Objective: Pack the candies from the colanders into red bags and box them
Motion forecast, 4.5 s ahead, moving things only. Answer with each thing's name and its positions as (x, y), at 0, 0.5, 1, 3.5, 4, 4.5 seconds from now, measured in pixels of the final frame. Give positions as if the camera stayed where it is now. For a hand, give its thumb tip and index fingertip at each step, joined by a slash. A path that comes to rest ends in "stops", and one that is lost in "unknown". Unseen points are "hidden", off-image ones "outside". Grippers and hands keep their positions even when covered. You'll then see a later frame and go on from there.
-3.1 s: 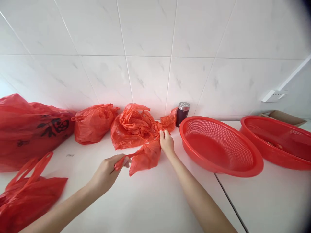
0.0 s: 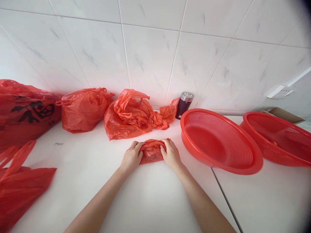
small red plastic bag: (152, 151) (153, 154) (149, 152) outside outside outside
left hand: (140, 151)/(145, 144) (150, 163)/(151, 147) (134, 157)/(139, 154) outside outside (6, 198)/(12, 189)
right hand: (163, 148)/(161, 142) (161, 157)/(158, 142) (163, 144)/(161, 138) (166, 144)/(166, 142) stops

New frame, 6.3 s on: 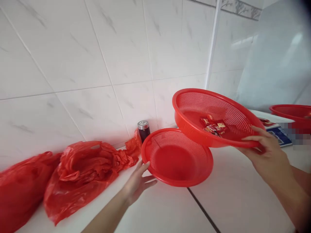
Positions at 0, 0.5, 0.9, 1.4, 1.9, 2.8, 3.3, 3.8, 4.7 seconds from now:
small red plastic bag: (134, 144) (132, 142) (131, 141) (131, 143) (123, 132) (125, 213) (138, 227) outside outside
red plastic colander: (217, 120) (198, 153) (181, 181) (185, 157) stops
red plastic colander: (177, 157) (209, 129) stops

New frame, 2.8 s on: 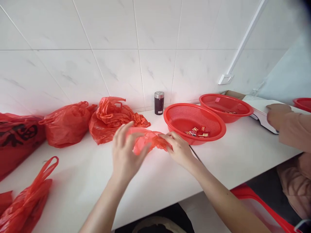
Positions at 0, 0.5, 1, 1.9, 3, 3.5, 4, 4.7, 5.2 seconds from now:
small red plastic bag: (147, 140) (153, 150) (146, 149) (156, 152) (146, 144) (149, 146) (159, 158) (158, 150) (147, 143)
handful of wrapped candies: (194, 132) (194, 132) (194, 132) (194, 132) (194, 132) (194, 132) (190, 133) (166, 117) (146, 147)
left hand: (146, 141)/(141, 136) (144, 141)/(145, 142) (137, 129)/(135, 133) (147, 153)/(146, 158) (130, 143)/(138, 134) (131, 149)/(137, 134) (144, 148)/(145, 138) (145, 146)/(141, 137) (135, 146)/(135, 132)
right hand: (168, 144)/(158, 136) (171, 146)/(160, 137) (177, 138)/(168, 140) (164, 155)/(157, 153) (151, 145)/(148, 140) (162, 156)/(151, 141) (189, 139)/(187, 127) (162, 122)/(162, 113) (154, 139)/(151, 132)

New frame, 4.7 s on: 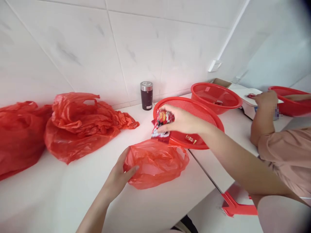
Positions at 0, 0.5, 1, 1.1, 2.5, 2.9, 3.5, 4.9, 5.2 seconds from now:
small red plastic bag: (155, 163) (139, 157) (144, 155) (144, 156) (142, 162) (115, 183) (91, 179) (97, 172) (116, 156)
handful of wrapped candies: (163, 123) (138, 158) (138, 158) (138, 158) (138, 158) hidden hidden hidden hidden
few wrapped candies: (191, 139) (191, 139) (188, 136) (186, 128) (154, 155) hidden hidden hidden hidden
left hand: (137, 162)/(129, 146) (123, 165)/(121, 144) (119, 159)/(108, 142) (117, 158)/(107, 143) (110, 173)/(113, 173) (23, 151)/(37, 157) unknown
right hand: (158, 132)/(157, 117) (149, 154)/(143, 142) (203, 101)/(200, 102) (193, 111)/(192, 110) (175, 161)/(173, 154) (181, 103)/(181, 104) (150, 94)/(153, 95) (92, 130)/(91, 141) (122, 121)/(124, 126)

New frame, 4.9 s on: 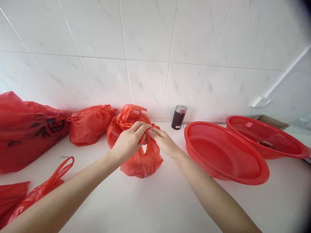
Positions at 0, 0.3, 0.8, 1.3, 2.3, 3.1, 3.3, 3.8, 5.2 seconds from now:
small red plastic bag: (39, 194) (39, 194) (39, 194) (39, 194) (39, 194) (39, 194) (39, 194) (39, 194) (17, 222)
small red plastic bag: (142, 159) (150, 155) (151, 168) (154, 165) (151, 166) (145, 174) (143, 171) (140, 174) outside
left hand: (142, 135)/(152, 129) (144, 151)/(147, 158) (143, 154)/(144, 160) (144, 154)/(142, 159) (131, 164)/(129, 178) (141, 170)/(139, 157) (138, 171)/(138, 162) (135, 171)/(133, 176) (25, 207)/(23, 208)
right hand: (149, 130)/(145, 137) (159, 131)/(159, 135) (156, 148)/(156, 149) (164, 148)/(164, 149) (168, 145)/(167, 146) (145, 167)/(153, 163) (150, 160)/(155, 162) (151, 160)/(155, 162) (153, 159)/(154, 154)

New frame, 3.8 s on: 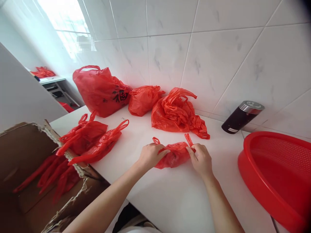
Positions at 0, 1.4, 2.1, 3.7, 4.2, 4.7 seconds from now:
small red plastic bag: (101, 147) (101, 143) (97, 141) (120, 127) stops
small red plastic bag: (173, 155) (109, 162) (109, 162) (107, 150) (131, 140) (131, 140)
left hand: (169, 151)/(165, 154) (106, 136)/(105, 136) (93, 131)/(95, 133) (109, 142)/(106, 133) (172, 143)/(173, 130) (194, 141)/(196, 134)
right hand: (187, 148)/(190, 152) (189, 148)/(191, 145) (189, 148)/(191, 146) (188, 148)/(189, 146) (220, 158)/(216, 156) (208, 134)/(210, 128)

